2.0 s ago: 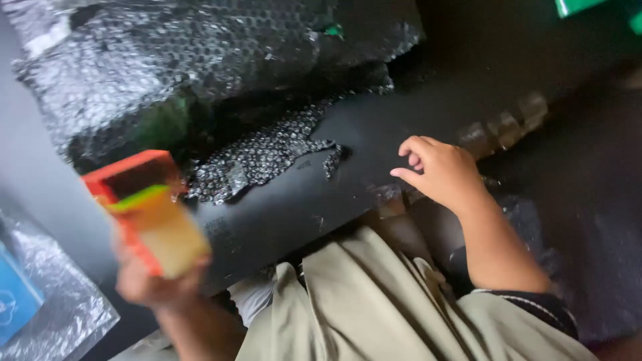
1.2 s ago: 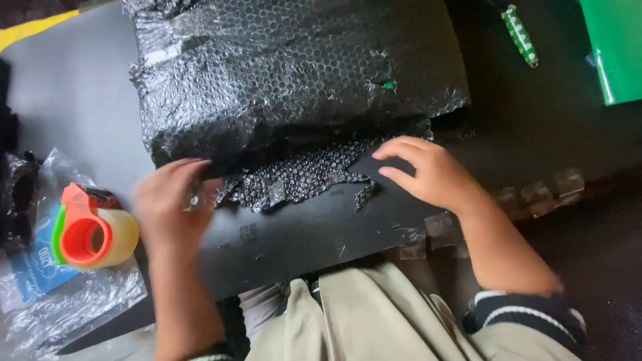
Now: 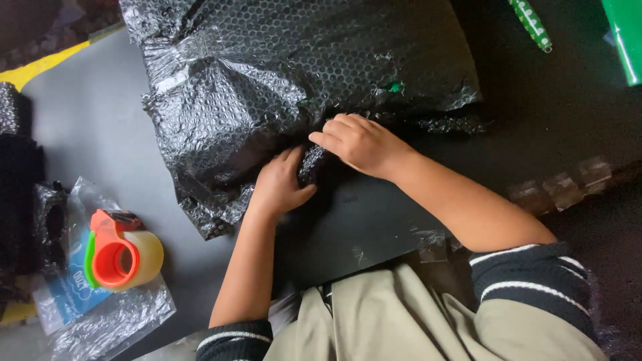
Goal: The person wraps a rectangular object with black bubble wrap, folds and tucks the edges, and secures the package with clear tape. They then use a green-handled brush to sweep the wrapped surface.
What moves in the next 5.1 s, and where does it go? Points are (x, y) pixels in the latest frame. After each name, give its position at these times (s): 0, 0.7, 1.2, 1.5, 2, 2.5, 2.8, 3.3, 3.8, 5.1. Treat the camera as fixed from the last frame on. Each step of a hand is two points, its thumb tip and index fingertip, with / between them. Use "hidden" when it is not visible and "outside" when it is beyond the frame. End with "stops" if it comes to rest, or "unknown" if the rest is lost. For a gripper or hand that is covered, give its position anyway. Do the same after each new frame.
black bubble-wrapped package: (296, 80) (302, 87) (316, 107) (315, 113) (317, 103) (322, 104) (316, 110) (310, 125) (313, 56) (281, 105)
green bag with handles: hidden hidden hidden hidden hidden hidden hidden outside (151, 61) (268, 256)
left hand: (314, 188)/(304, 148) (299, 162)/(300, 162) (291, 184)/(290, 176) (352, 219)/(349, 203) (346, 190)/(332, 161) (351, 189)/(331, 162) (351, 212)/(325, 173) (196, 175)/(165, 169) (211, 190)/(181, 161) (161, 173)/(122, 142)
right hand: (329, 136)/(320, 138) (332, 144)/(326, 141) (333, 160)/(336, 157) (325, 148)/(335, 142) (470, 129)/(474, 128) outside/(638, 197) (611, 181)/outside (405, 145)/(455, 107) (392, 110)/(404, 53) (398, 195)/(396, 154)

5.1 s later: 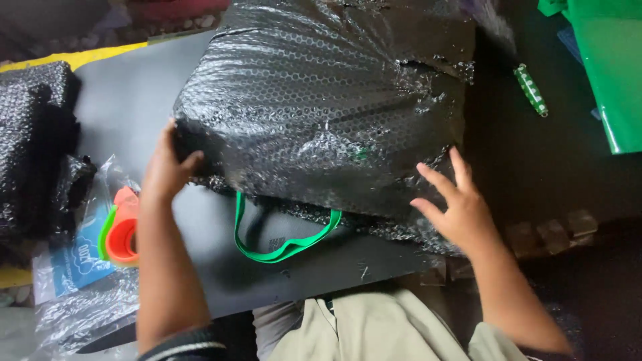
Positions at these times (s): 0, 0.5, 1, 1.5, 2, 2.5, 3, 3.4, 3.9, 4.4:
black bubble-wrapped package: (326, 110) (325, 122) (328, 118) (330, 101) (317, 113) (334, 117) (328, 122) (328, 122) (333, 122) (338, 125)
green bag with handles: (284, 246) (358, 256) (354, 260) (329, 149) hidden hidden hidden hidden hidden hidden
left hand: (201, 155)/(175, 121) (247, 242)/(199, 201) (309, 195)/(314, 193) (261, 142)/(271, 143) (322, 207)/(323, 207) (321, 199)/(324, 195) (325, 202)/(323, 178) (336, 228)/(332, 184) (320, 214)/(329, 183) (343, 181)/(343, 176)
right hand: (414, 203)/(418, 166) (422, 179)/(424, 144) (381, 261)/(373, 258) (357, 108)/(356, 99) (419, 99)/(425, 86) (479, 148)/(503, 98) (413, 156)/(419, 135) (379, 225)/(377, 177) (389, 162)/(384, 160) (388, 147)/(385, 145)

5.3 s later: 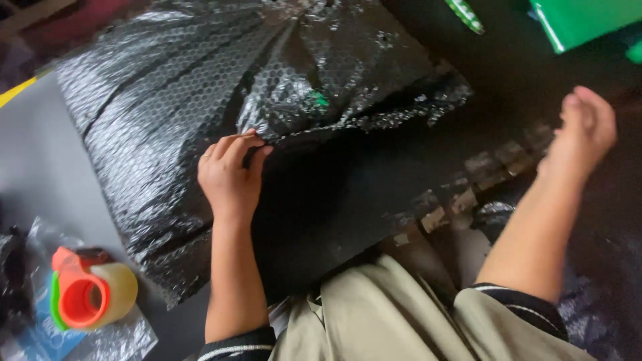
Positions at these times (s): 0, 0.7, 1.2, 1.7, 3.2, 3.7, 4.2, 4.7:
black bubble-wrapped package: (246, 100) (240, 113) (237, 114) (234, 115) (259, 106) (254, 102) (245, 101) (231, 104)
piece of clear tape: (540, 135) (542, 139) (372, 194) (262, 146) hidden hidden hidden hidden
left hand: (266, 143)/(261, 143) (268, 148)/(261, 148) (266, 150)/(259, 150) (266, 153)/(253, 152) (147, 289)/(148, 276) (177, 268)/(158, 264) (187, 255)/(169, 247) (187, 247)/(192, 227)
right hand: (564, 103)/(573, 92) (550, 150)/(551, 152) (389, 181)/(401, 184) (282, 142)/(278, 132) (217, 264)/(204, 253) (211, 228)/(215, 231) (212, 249)/(233, 244) (171, 251)/(176, 245)

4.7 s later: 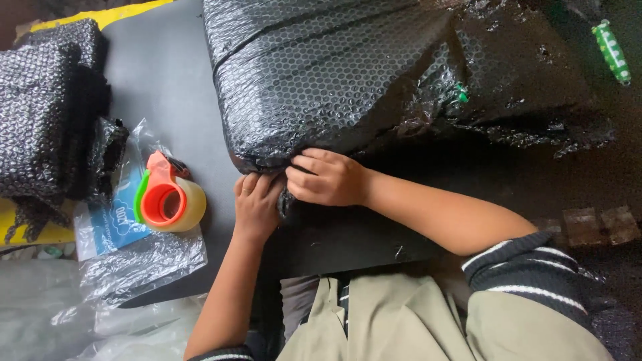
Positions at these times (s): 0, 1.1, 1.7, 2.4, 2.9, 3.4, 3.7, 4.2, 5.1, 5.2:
black bubble-wrapped package: (381, 70) (386, 73) (369, 77) (371, 84) (375, 80) (373, 72) (370, 70) (371, 72) (358, 85) (370, 83)
piece of clear tape: (619, 224) (619, 224) (619, 224) outside (297, 222) (269, 151) (265, 151) hidden hidden hidden
left hand: (275, 191)/(286, 174) (272, 166)/(255, 171) (254, 165)/(244, 163) (261, 167)/(244, 161) (265, 162)/(255, 172) (263, 161)/(254, 174) (264, 162)/(256, 170) (264, 180)/(241, 173) (372, 200)/(361, 184) (431, 215)/(449, 203)
right hand: (286, 187)/(288, 184) (399, 124)/(409, 126) outside/(628, 244) outside (302, 221)/(311, 215) (280, 151)/(280, 140) (275, 158)/(272, 146) (279, 162)/(276, 140) (535, 199)/(551, 186) (517, 204)/(538, 195)

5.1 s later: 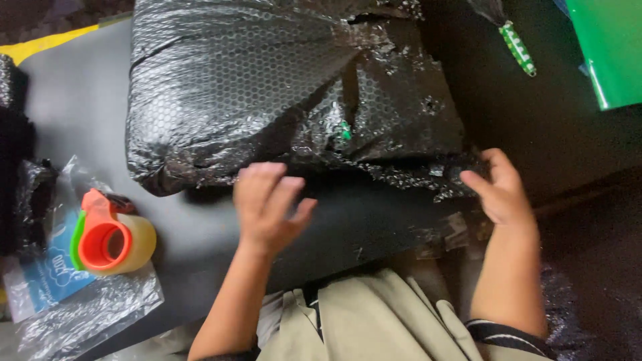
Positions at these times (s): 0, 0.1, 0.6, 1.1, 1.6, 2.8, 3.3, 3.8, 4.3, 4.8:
black bubble-wrapped package: (291, 90) (295, 85) (305, 76) (302, 78) (305, 74) (299, 80) (303, 88) (291, 88) (290, 85) (282, 83)
piece of clear tape: hidden hidden hidden (540, 182) (540, 182) (540, 182) (540, 182) (549, 176) (415, 169) hidden
left hand: (311, 197)/(297, 182) (368, 202)/(380, 187) (405, 193)/(408, 188) (417, 177)/(414, 178) (430, 166)/(425, 159) (430, 191)/(431, 158) (453, 206)/(432, 159) (459, 206)/(429, 162) (461, 198)/(452, 178) (455, 182)/(444, 173)
right hand: (465, 174)/(476, 160) (451, 180)/(467, 170) (430, 190)/(425, 171) (408, 195)/(419, 169) (422, 166)/(426, 167) (425, 150)/(457, 123) (559, 195)/(554, 195) (538, 195)/(542, 191) (404, 166)/(414, 164) (405, 143)/(401, 137)

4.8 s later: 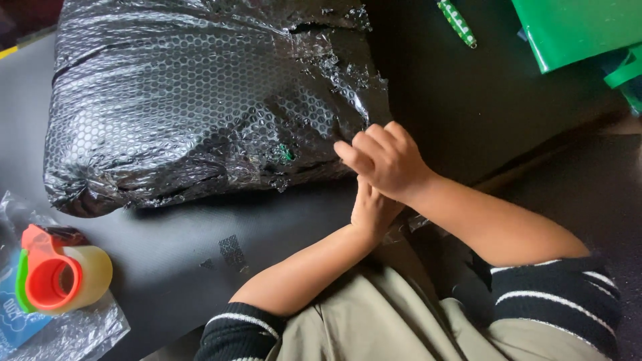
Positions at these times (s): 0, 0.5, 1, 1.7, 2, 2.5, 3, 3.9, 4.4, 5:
black bubble-wrapped package: (216, 100) (219, 99) (222, 101) (222, 101) (211, 107) (179, 155) (193, 134) (199, 112) (200, 120) (218, 128)
left hand: (405, 179)/(395, 171) (403, 202)/(384, 175) (304, 237)/(301, 220) (241, 234)/(241, 230) (240, 237)/(192, 221) (194, 314)/(108, 293) (245, 292)/(180, 249) (219, 223)/(221, 202) (202, 215)/(171, 194) (290, 262)/(273, 220)
right hand: (345, 151)/(339, 146) (340, 157)/(339, 154) (351, 176)/(346, 165) (396, 129)/(403, 106) (346, 153)/(374, 132) (315, 96)/(312, 74) (322, 100)/(330, 85) (327, 106)/(329, 79) (358, 110)/(369, 95) (290, 215)/(276, 208)

